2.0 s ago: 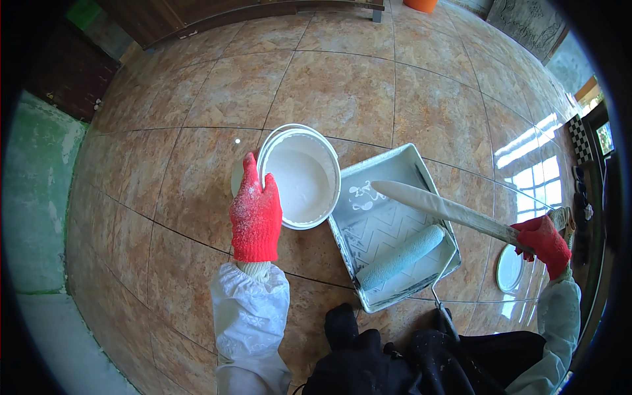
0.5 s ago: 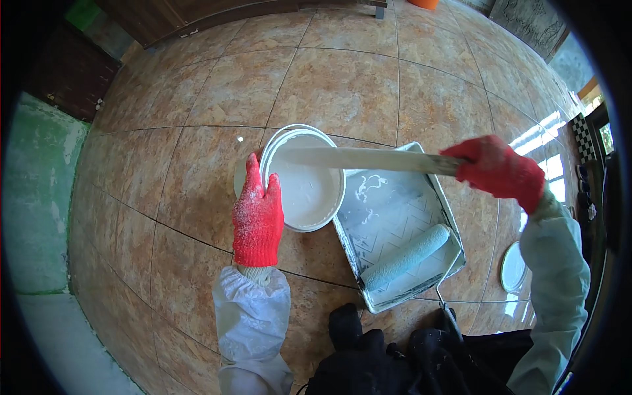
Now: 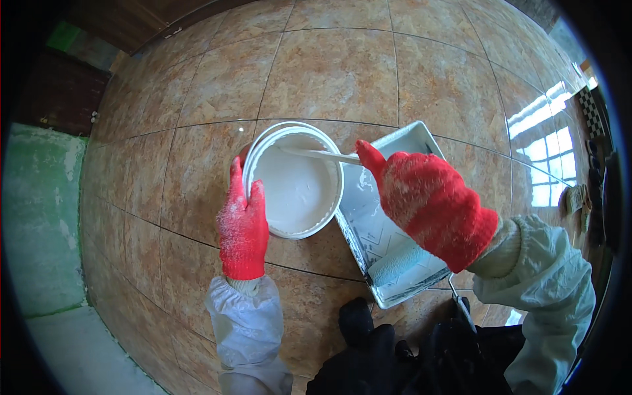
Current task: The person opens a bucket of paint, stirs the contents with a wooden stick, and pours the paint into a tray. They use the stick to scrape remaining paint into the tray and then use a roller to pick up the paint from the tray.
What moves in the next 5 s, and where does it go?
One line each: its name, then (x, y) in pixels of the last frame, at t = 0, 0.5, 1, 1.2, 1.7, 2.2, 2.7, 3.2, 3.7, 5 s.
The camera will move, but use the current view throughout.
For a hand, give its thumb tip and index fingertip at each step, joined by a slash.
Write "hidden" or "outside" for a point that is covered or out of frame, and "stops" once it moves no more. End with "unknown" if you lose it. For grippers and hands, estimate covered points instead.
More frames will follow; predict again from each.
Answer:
wooden stirring stick: (334, 157) (355, 197) (361, 201) (369, 194) (432, 195) (464, 195) (463, 196) (467, 197) (468, 203) (474, 197)
right hand: (407, 176)/(367, 160) (410, 201)/(387, 183) (441, 217)/(420, 199) (460, 217)/(439, 195) (525, 236)/(506, 213) (535, 237)/(524, 210) (545, 232)/(534, 207) (555, 234)/(546, 205) (554, 236)/(543, 210) (548, 239)/(537, 224)

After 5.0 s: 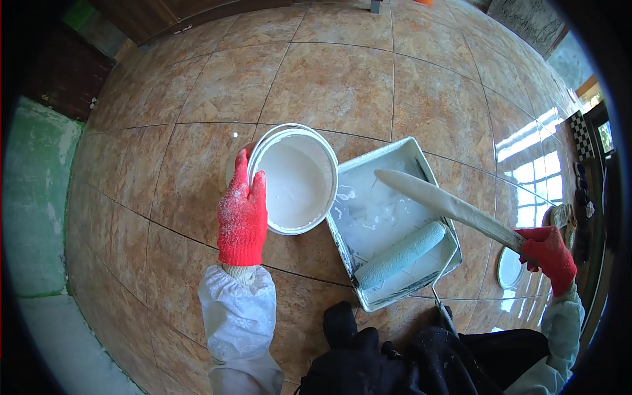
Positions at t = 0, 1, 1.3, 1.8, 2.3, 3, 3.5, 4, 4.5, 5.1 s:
white paint bucket with red label: (290, 180) (289, 180) (288, 180) (288, 185) (290, 180) (290, 179) (290, 175) (291, 177) (292, 174) (253, 174)
wooden stirring stick: (457, 208) (456, 197) (452, 196) (377, 177) (328, 154) (345, 197) (352, 202) (410, 198) (443, 199) (438, 196)
left hand: (259, 175)/(243, 153) (260, 174)/(242, 151) (259, 174)/(241, 152) (258, 176)/(240, 156) (261, 175)/(245, 154) (262, 174)/(245, 153) (262, 172)/(243, 152) (260, 169)/(242, 149) (259, 166)/(242, 147) (218, 180)/(212, 169)
right hand: (528, 246)/(517, 234) (537, 241)/(525, 230) (537, 237)/(524, 226) (472, 196)/(458, 179) (400, 165)/(362, 137) (400, 194)/(378, 187) (431, 221)/(411, 204) (494, 230)/(474, 211) (513, 237)/(497, 217) (512, 227)/(500, 201)

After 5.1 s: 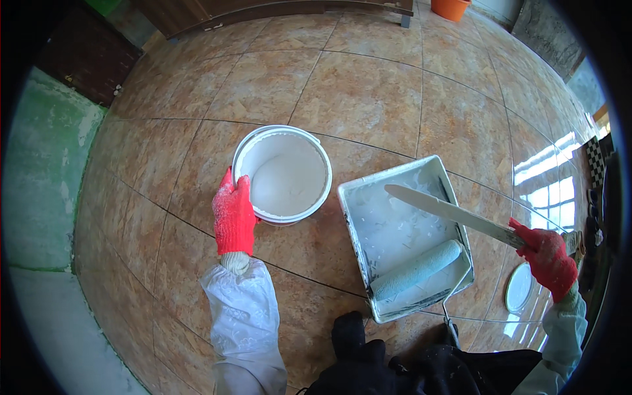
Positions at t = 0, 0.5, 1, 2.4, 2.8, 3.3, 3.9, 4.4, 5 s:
white paint bucket with red label: (282, 177) (266, 194) (266, 193) (264, 193) (266, 191) (269, 193) stops
wooden stirring stick: (458, 214) (454, 218) (460, 208) (453, 220) (429, 230) (428, 243) (438, 241) (432, 237) (433, 248)
left hand: (247, 179)/(241, 168) (233, 208)/(232, 200) (230, 207)/(227, 202) (228, 208)/(223, 201) (229, 207)/(223, 200) (223, 206)/(222, 202) (247, 279)/(235, 267) (393, 364)/(390, 343) (440, 334)/(433, 322)
right hand: (526, 249)/(516, 223) (536, 246)/(522, 220) (549, 239)/(534, 208) (538, 245)/(523, 222) (491, 267)/(478, 246) (476, 281)/(467, 259) (480, 267)/(471, 248) (469, 252)/(456, 239) (469, 268)/(460, 252)

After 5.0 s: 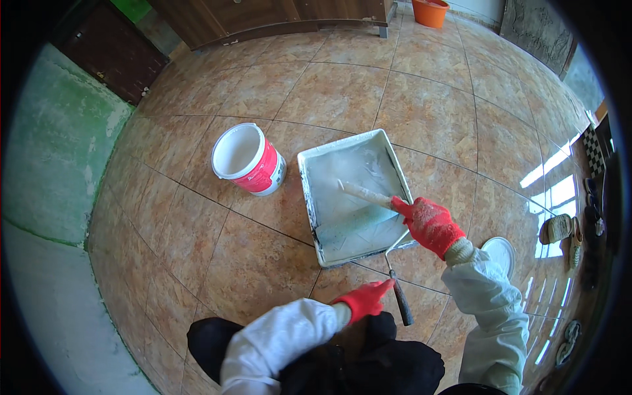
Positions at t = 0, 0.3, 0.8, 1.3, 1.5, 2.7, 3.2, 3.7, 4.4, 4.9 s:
wooden stirring stick: (370, 196) (389, 190) (368, 194) (397, 186) (378, 181) (392, 207) (401, 212) (415, 217) (404, 211) (413, 215)
paint tray: (357, 197) (357, 197) (357, 197) (357, 197) (357, 197) (357, 197) (367, 199) (376, 200) (370, 195) (389, 190)
light blue paint roller: (358, 224) (362, 221) (366, 231) (372, 230) (371, 230) (398, 196) stops
left hand: (393, 294)/(390, 286) (407, 271)/(420, 279) (410, 285)/(423, 294) (407, 287)/(422, 295) (406, 286)/(420, 294) (310, 222)/(307, 225) (320, 212)/(330, 220) (330, 214)/(338, 214) (324, 200)/(327, 198) (347, 178)/(354, 174)
right hand: (411, 218)/(399, 202) (429, 218)/(418, 198) (404, 217)/(397, 198) (428, 212)/(425, 196) (416, 217)/(412, 194) (433, 230)/(427, 230) (454, 245)/(445, 241) (470, 262)/(461, 252) (461, 249)/(437, 233) (455, 267)/(437, 250)

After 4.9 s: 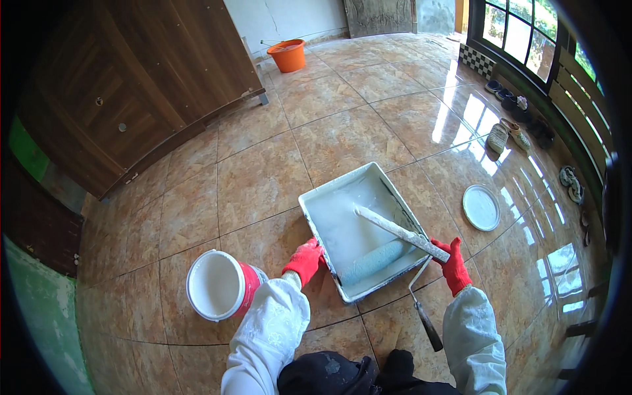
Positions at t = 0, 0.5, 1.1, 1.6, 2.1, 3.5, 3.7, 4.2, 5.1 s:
white paint bucket with red label: (225, 285) (225, 285) (225, 285) (227, 289) (258, 230) (307, 124) (304, 124) (302, 110) (302, 110)
wooden stirring stick: (402, 233) (418, 227) (418, 221) (418, 221) (418, 221) (418, 221) (418, 221) (418, 216) (391, 200)
paint tray: (364, 231) (386, 211) (391, 200) stops
round white bucket lid: (481, 207) (481, 207) (481, 207) (481, 207) (480, 209) (288, 194) (282, 185) (287, 182) (287, 182)
left hand: (323, 248)/(325, 240) (341, 213)/(345, 207) (328, 198)/(315, 186) (209, 311)/(222, 308) (246, 250)/(247, 247) (291, 121)/(294, 125) (288, 120)/(292, 126) (338, 237)/(341, 232) (345, 244)/(343, 234)
right hand: (460, 238)/(435, 242) (462, 255)/(439, 252) (454, 269)/(439, 262) (469, 257)/(471, 254) (485, 229)/(485, 236) (311, 213)/(315, 219) (298, 209)/(309, 214) (422, 260)/(435, 234) (396, 247)/(409, 223)

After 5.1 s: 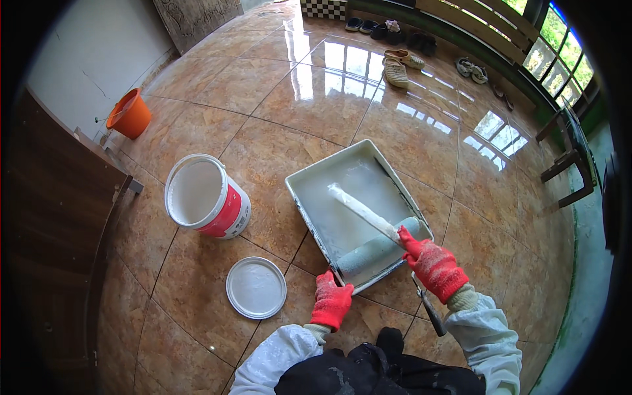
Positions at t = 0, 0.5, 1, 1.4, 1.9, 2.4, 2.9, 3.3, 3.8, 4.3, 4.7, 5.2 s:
wooden stirring stick: (371, 217) (401, 214) (367, 236) (387, 214) (372, 238) (362, 222) (382, 220) (398, 212) (390, 211) (362, 229) (383, 220) (389, 215)
paint tray: (358, 214) (363, 213) (354, 216) (349, 216) (341, 222) (342, 222) (343, 222) (339, 220) (338, 225) stops
light blue paint roller: (376, 250) (376, 250) (376, 250) (376, 250) (376, 250) (376, 250) (376, 250) (376, 250) (376, 250) (376, 250) (366, 255) (356, 224)
left hand: (352, 284)/(339, 275) (351, 285)/(334, 270) (347, 286)/(329, 268) (342, 289)/(322, 266) (338, 295)/(320, 274) (339, 295)/(320, 272) (338, 292)/(320, 272) (337, 293)/(321, 273) (337, 293)/(315, 280) (397, 325)/(406, 311) (417, 297)/(418, 293) (405, 265)/(408, 267)
right hand: (413, 257)/(407, 228) (433, 259)/(431, 231) (412, 277)/(405, 248) (423, 257)/(420, 229) (417, 284)/(411, 254) (402, 264)/(399, 235) (424, 231)/(415, 235) (448, 230)/(437, 228) (431, 250)/(420, 225) (410, 266)/(402, 240) (428, 257)/(422, 242) (431, 246)/(423, 237)

